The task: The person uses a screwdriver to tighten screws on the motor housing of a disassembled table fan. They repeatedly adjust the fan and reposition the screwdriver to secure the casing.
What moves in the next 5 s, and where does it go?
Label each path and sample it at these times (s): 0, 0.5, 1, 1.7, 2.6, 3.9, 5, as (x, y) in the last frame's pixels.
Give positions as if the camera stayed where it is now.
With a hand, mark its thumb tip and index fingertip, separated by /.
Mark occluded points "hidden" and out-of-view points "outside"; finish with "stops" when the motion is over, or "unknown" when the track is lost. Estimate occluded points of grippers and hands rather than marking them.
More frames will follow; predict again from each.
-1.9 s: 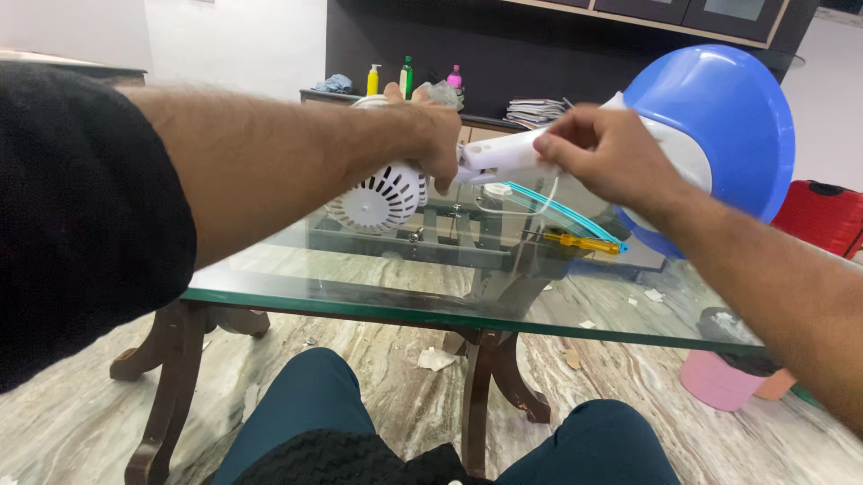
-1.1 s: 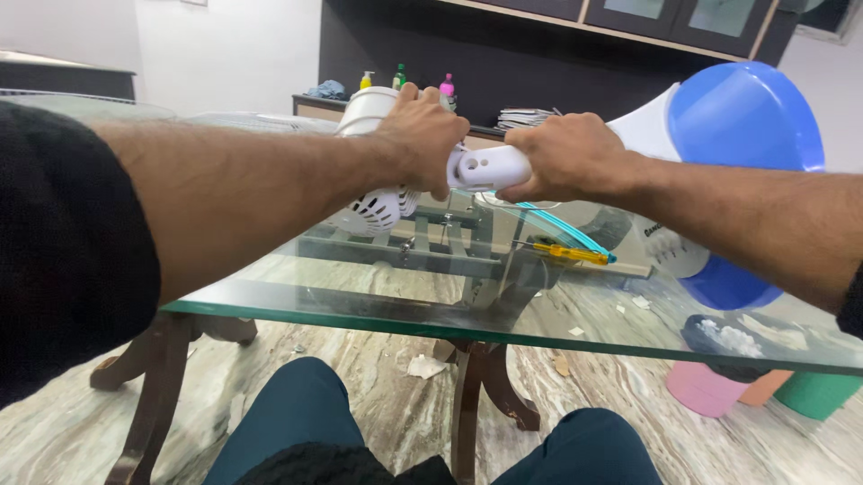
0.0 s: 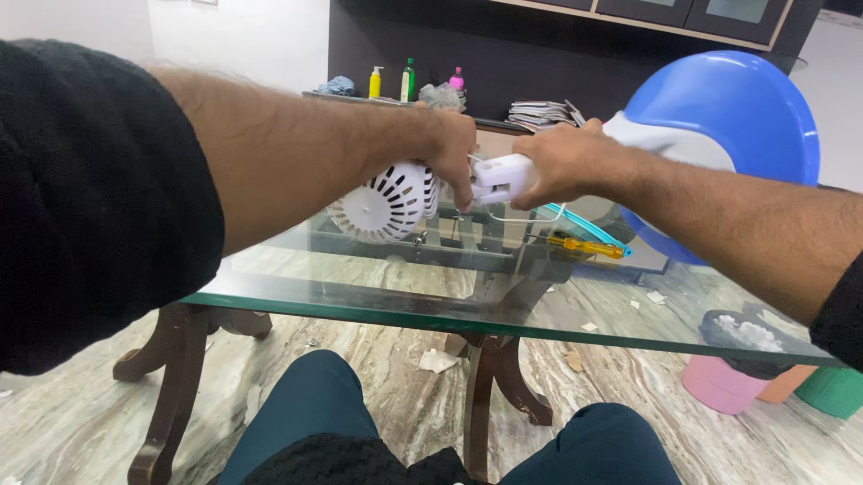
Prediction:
white and blue table fan body: (620, 148) (588, 163) (567, 168) (583, 160) (592, 146) (590, 137) (605, 146)
left hand: (458, 215)/(444, 181) (456, 171)/(452, 159) (434, 134)/(428, 133) (415, 139)/(412, 155) (425, 141)/(422, 137) (424, 148)/(421, 143) (427, 147)/(422, 103)
right hand: (520, 210)/(525, 174) (516, 196)/(526, 185) (593, 136)/(550, 159) (611, 124)/(575, 142) (576, 116)/(577, 140) (532, 123)/(520, 139) (522, 143)/(496, 140)

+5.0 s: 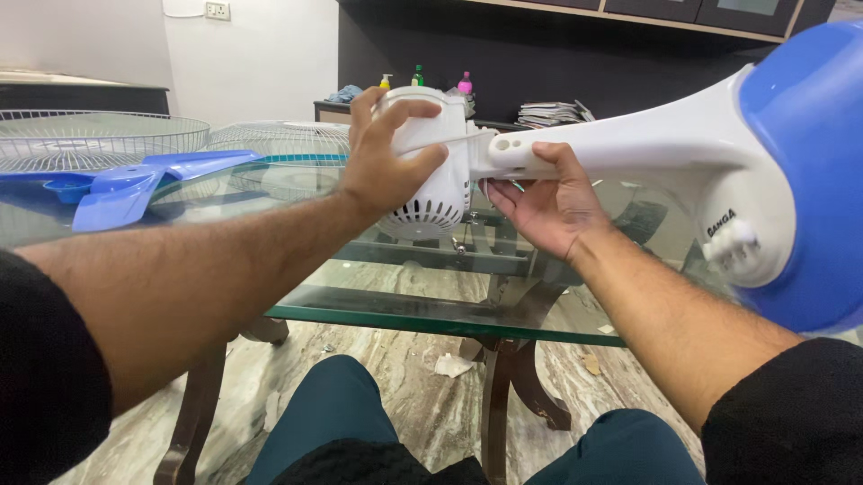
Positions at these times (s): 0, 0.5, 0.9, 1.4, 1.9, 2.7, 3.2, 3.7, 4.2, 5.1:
white and blue table fan body: (620, 145) (618, 140) (616, 148) (604, 176) (605, 175) (600, 176) (588, 186) (585, 194) (634, 165) (633, 171)
left hand: (441, 153)/(436, 110) (435, 167)/(423, 106) (443, 154)/(434, 107) (433, 150)/(431, 142) (466, 181)/(471, 179) (466, 186)/(474, 179) (470, 200)/(483, 170) (469, 201)/(481, 175) (468, 198)/(478, 175) (407, 188)/(466, 187)
right hand: (536, 146)/(509, 143) (529, 153)/(504, 140) (534, 144)/(507, 148) (532, 154)/(505, 182) (517, 189)/(519, 207) (490, 233)/(496, 234) (499, 157)/(492, 153) (498, 163)/(489, 160) (508, 204)/(492, 167) (505, 206)/(498, 158)

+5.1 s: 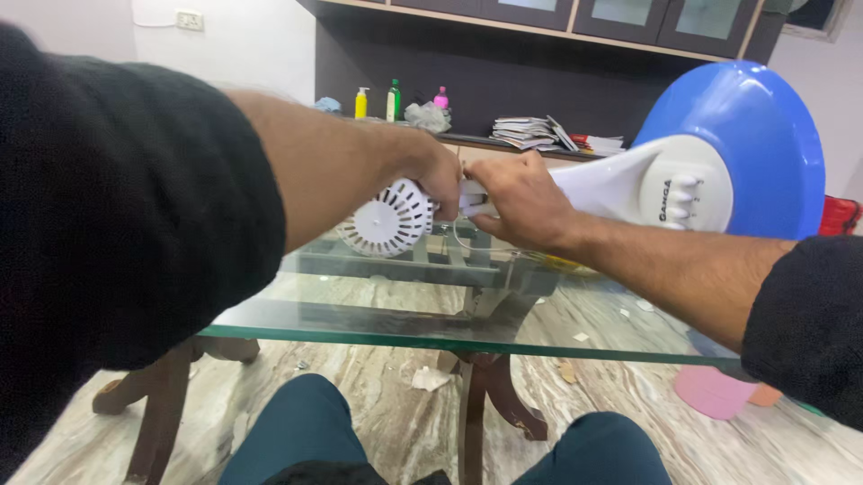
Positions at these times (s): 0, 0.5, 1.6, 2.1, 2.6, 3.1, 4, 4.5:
white and blue table fan body: (591, 187) (563, 168) (557, 191) (545, 196) (548, 197) (558, 191) (567, 188) (560, 191)
yellow screwdriver: (557, 261) hidden (488, 118) (477, 128) (474, 129) (446, 123) stops
left hand: (369, 204)/(430, 203) (416, 214)/(406, 200) (422, 224)/(418, 207) stops
right hand: (473, 220)/(466, 173) (467, 225)/(469, 192) (504, 120)/(513, 116) (482, 96)/(480, 112) (469, 99)/(473, 108) (427, 78)/(452, 95) (432, 96)/(459, 113) (432, 88)/(441, 84)

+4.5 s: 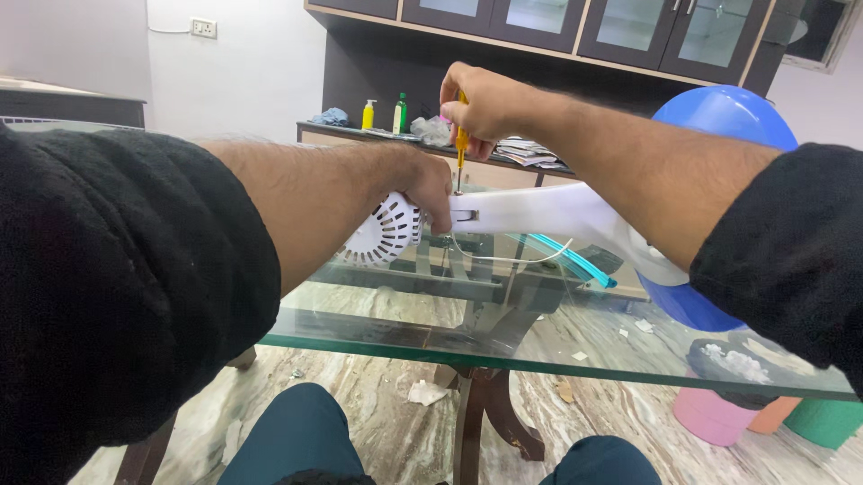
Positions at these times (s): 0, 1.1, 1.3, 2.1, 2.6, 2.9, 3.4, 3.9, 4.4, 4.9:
right hand: (445, 106)/(453, 103) (457, 116)/(473, 121) (438, 106)/(467, 128) (452, 108)/(451, 120) (426, 119)/(447, 124) (461, 112)/(461, 113) (455, 112)/(480, 126) (448, 112)/(455, 109) (447, 113)/(467, 118) (449, 108)/(456, 109)

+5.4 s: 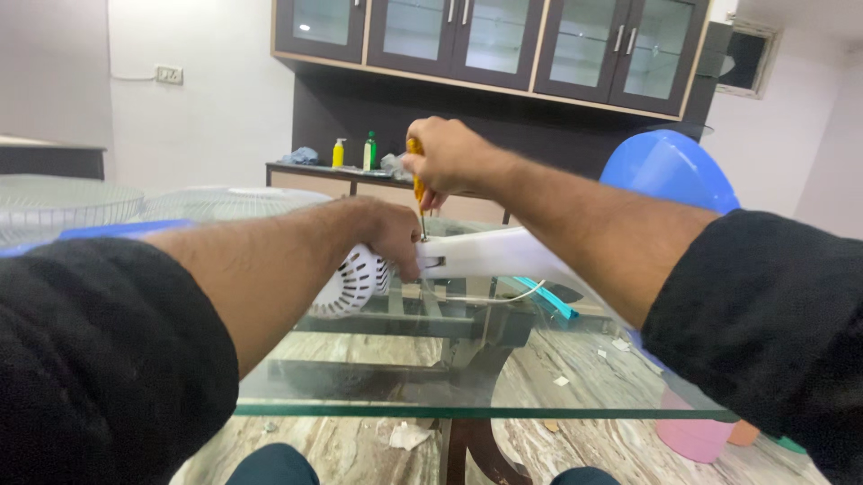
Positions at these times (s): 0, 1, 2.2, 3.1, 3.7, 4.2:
right hand: (402, 159)/(412, 157) (418, 157)/(424, 158) (405, 161)/(423, 160) (406, 160)/(430, 168) (410, 157)/(403, 161) (389, 163)/(401, 154)

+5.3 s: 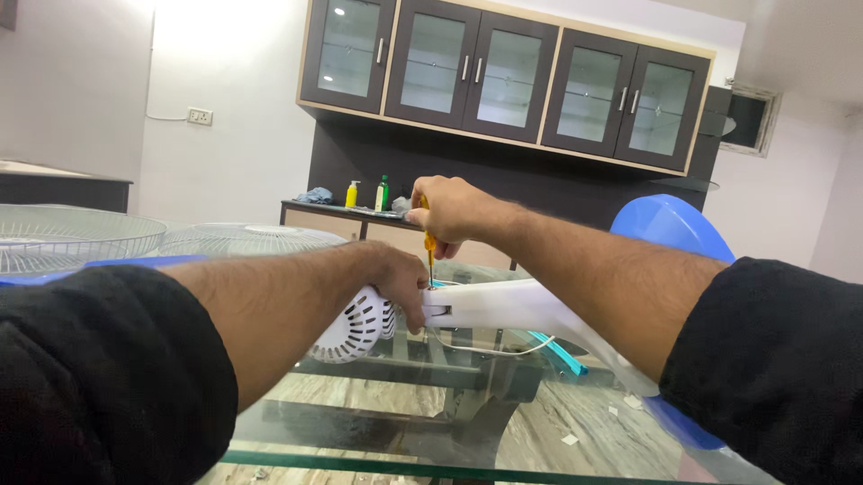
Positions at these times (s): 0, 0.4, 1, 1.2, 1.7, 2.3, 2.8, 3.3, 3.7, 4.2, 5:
left hand: (411, 335)/(411, 309) (446, 261)/(432, 268) (444, 259)/(435, 269) (438, 258)/(427, 273) (445, 252)/(432, 273) (441, 254)/(433, 272) (439, 245)/(435, 260) (448, 244)/(436, 262) (447, 245)/(440, 265) (445, 243)/(442, 268) (447, 250)/(435, 274)
right hand: (411, 211)/(422, 211) (425, 205)/(420, 205) (407, 210)/(420, 220) (417, 212)/(427, 219) (419, 210)/(434, 215) (415, 210)/(429, 215) (414, 210)/(449, 223) (407, 212)/(443, 221) (419, 219)/(447, 224) (411, 214)/(431, 223) (418, 214)/(452, 224)

